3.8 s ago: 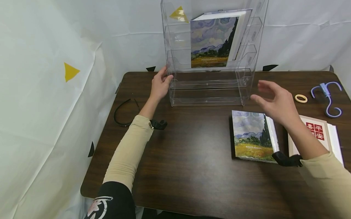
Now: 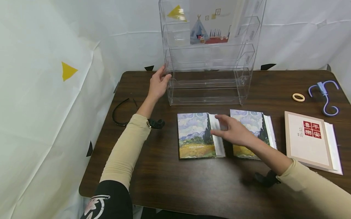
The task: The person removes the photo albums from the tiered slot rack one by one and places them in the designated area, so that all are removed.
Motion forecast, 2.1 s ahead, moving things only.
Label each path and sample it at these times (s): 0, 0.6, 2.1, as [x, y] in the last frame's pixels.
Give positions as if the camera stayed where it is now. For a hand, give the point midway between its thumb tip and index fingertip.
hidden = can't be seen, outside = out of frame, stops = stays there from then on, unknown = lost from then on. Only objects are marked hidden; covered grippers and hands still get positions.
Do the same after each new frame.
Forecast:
left hand: [170, 71] [170, 71] [202, 15]
right hand: [214, 121] [246, 73] [244, 73]

